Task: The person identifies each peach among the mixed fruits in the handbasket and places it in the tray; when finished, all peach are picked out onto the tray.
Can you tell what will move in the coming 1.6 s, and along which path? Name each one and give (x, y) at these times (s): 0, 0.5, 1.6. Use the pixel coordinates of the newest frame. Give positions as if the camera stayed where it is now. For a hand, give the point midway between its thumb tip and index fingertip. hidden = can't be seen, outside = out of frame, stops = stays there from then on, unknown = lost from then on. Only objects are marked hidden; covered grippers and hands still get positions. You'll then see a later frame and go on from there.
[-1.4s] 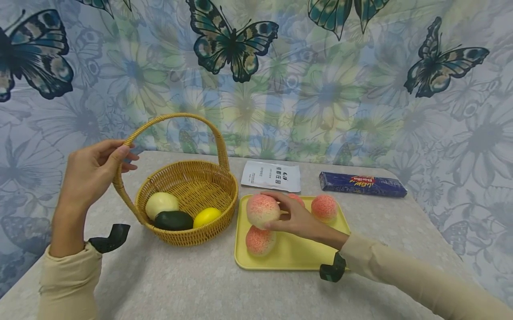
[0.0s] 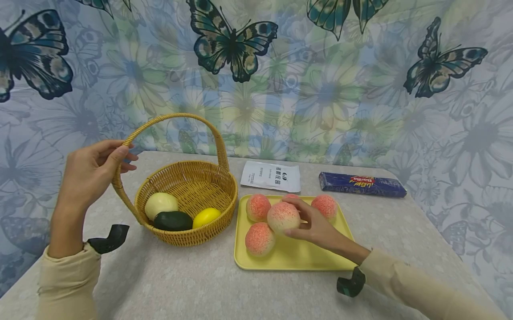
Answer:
pink and cream peach: (283, 218) (288, 224) (296, 237)
right hand: (276, 214) (281, 221) (288, 233)

